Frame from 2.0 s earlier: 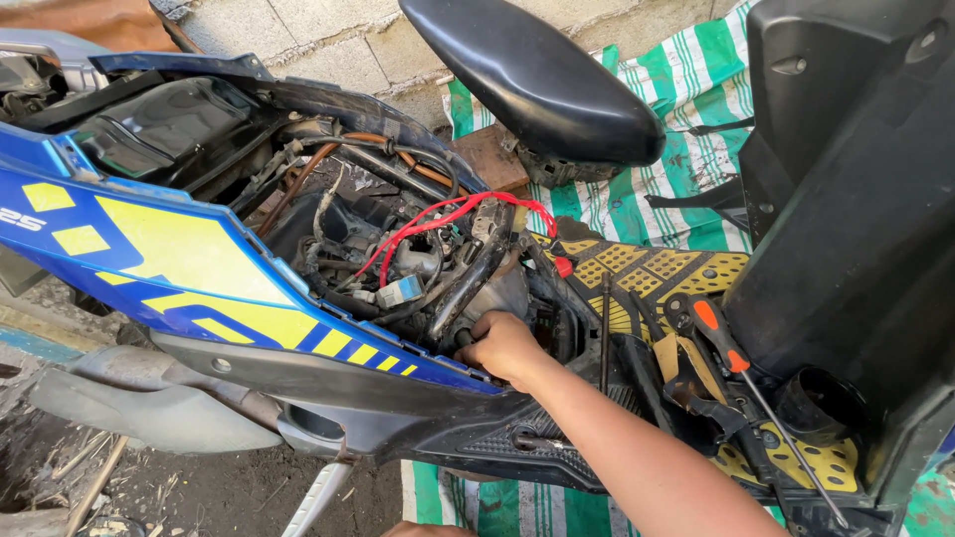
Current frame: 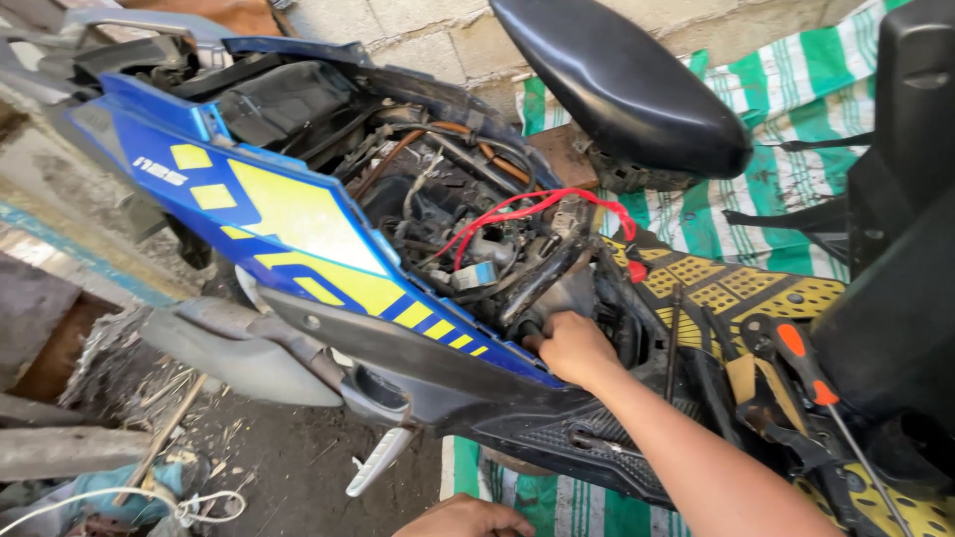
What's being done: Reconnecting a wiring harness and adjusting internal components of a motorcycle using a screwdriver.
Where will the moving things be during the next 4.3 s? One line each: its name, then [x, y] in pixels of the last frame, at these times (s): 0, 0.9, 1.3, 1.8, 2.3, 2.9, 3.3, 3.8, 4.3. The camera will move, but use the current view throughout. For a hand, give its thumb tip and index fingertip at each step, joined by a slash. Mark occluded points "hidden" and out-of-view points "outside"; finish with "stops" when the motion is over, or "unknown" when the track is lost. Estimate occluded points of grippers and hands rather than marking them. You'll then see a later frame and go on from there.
right hand: [523, 339]/[552, 355] [522, 333]/[543, 344] [517, 342]/[536, 335] [518, 334]/[536, 348] [512, 330]/[534, 350] [526, 324]/[536, 332] [522, 335]/[541, 327] [518, 335]/[551, 356] [524, 333]/[541, 348]

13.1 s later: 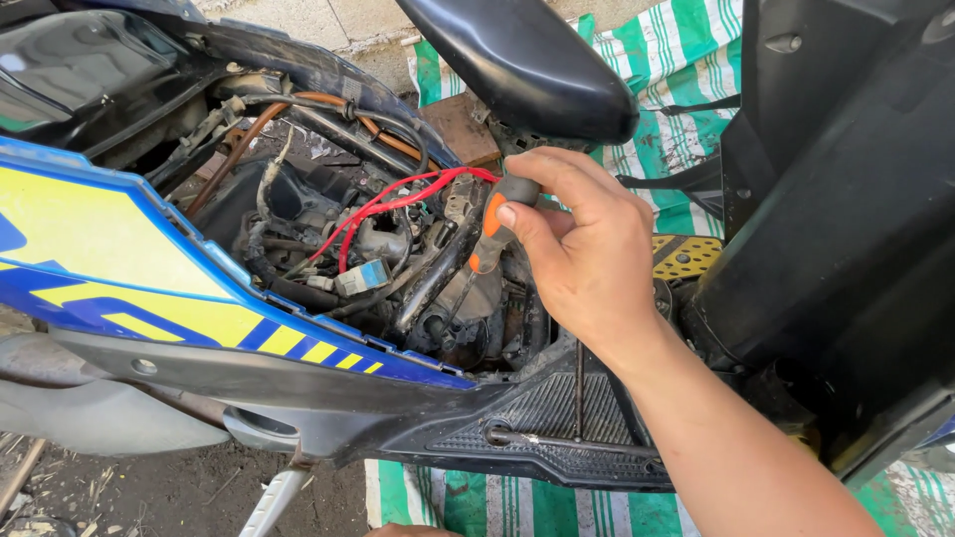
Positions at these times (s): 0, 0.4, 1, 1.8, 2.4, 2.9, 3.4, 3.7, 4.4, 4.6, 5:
orange and black screwdriver: [482, 260] [481, 266] [499, 256] [528, 267] [547, 309] [547, 292] [525, 271] [514, 287] [523, 298] [525, 302] [526, 312]
right hand: [507, 204]/[510, 169] [502, 212]/[500, 173] [517, 183]/[524, 155] [562, 211]/[580, 220] [581, 271]/[588, 286] [573, 246]/[584, 253] [548, 202]/[560, 208] [541, 228]/[548, 238] [557, 240]/[565, 270] [558, 253]/[565, 283] [555, 269]/[560, 284]

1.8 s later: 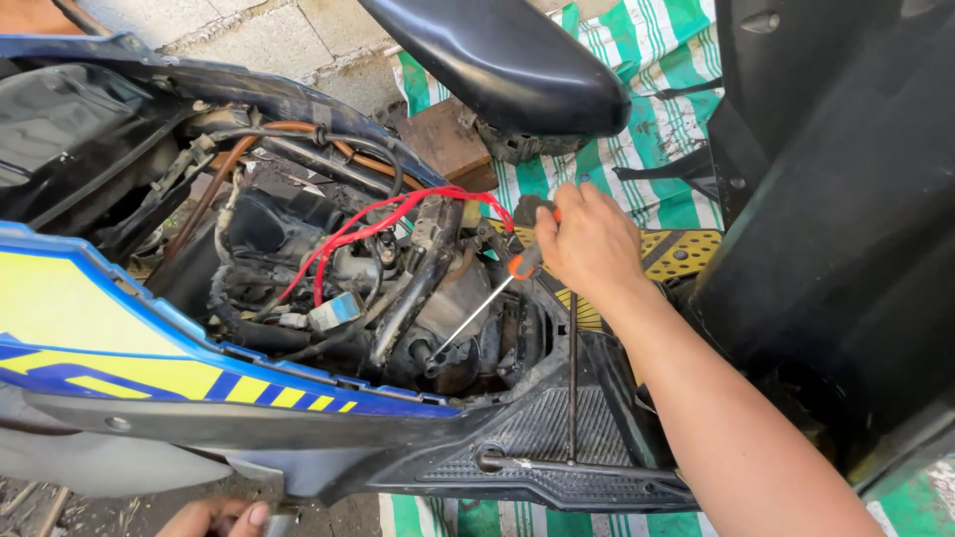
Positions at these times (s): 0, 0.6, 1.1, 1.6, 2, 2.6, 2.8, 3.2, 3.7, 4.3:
orange and black screwdriver: [516, 270] [544, 309] [541, 292] [511, 275] [503, 292] [517, 300] [519, 304] [523, 313] [520, 317] [531, 306]
right hand: [545, 209]/[566, 217] [575, 268]/[585, 282] [562, 243]/[577, 249] [528, 203]/[541, 207] [525, 229]/[534, 238] [546, 238]/[558, 268] [549, 251]/[560, 282] [549, 267]/[556, 282] [526, 289]/[540, 286] [562, 302]/[545, 304]

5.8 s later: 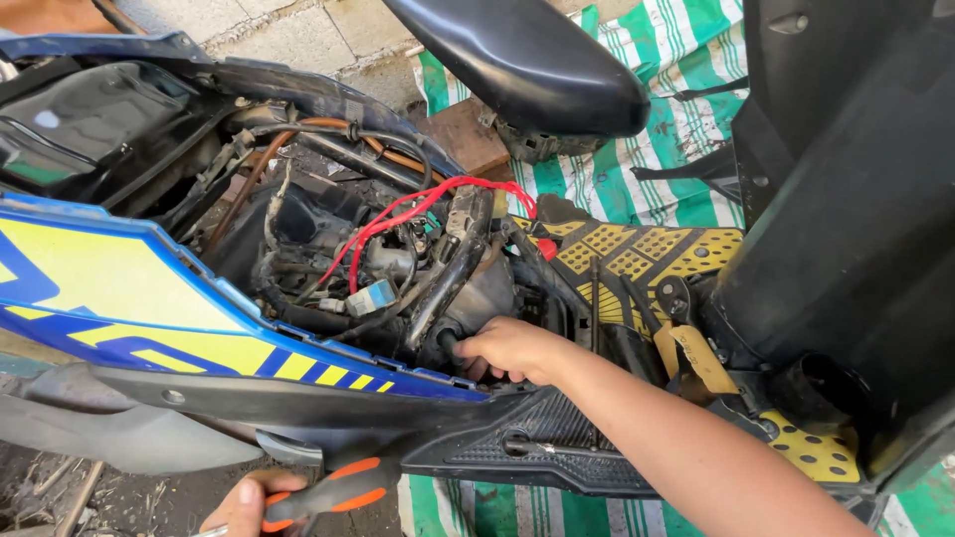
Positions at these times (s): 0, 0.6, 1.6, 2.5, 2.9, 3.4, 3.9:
orange and black screwdriver: [272, 513] [293, 498] [297, 494] stops
left hand: [243, 476]/[301, 486] [273, 456]/[321, 466] [275, 452]/[325, 464] stops
right hand: [452, 345]/[473, 377] [448, 348]/[455, 360] [446, 357]/[457, 370] [442, 341]/[455, 358] [454, 347]/[457, 354] [449, 355]/[456, 369] [448, 348]/[466, 368]

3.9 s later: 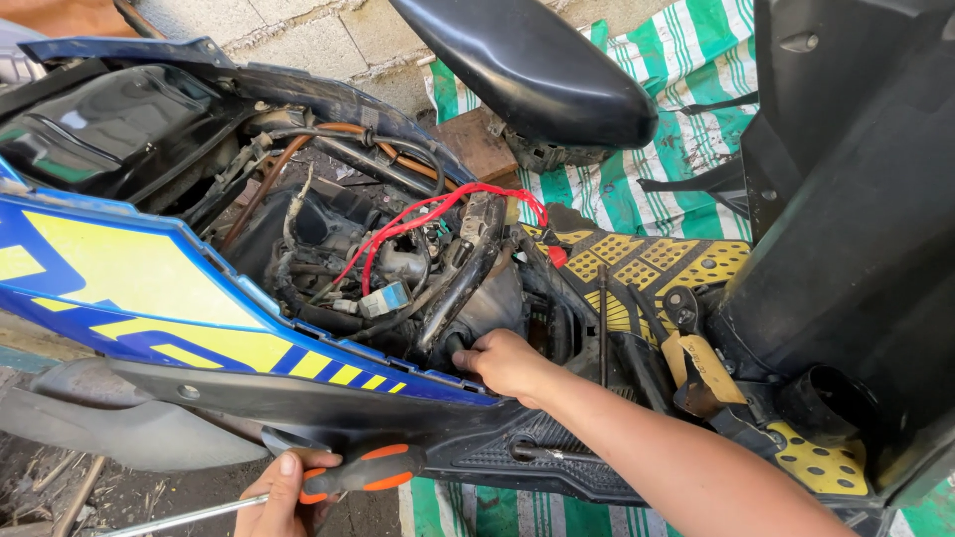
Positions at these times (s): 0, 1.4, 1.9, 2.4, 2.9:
orange and black screwdriver: [307, 488] [398, 492] [573, 257] [486, 283] [482, 277]
left hand: [288, 449]/[334, 460] [375, 473]/[430, 468] [389, 477]/[391, 463] [304, 455]/[316, 470] [308, 456]/[318, 476]
right hand: [455, 352]/[472, 371] [496, 421]/[496, 379] [615, 225]/[632, 194] [495, 251]/[517, 218] [482, 248]/[504, 215]

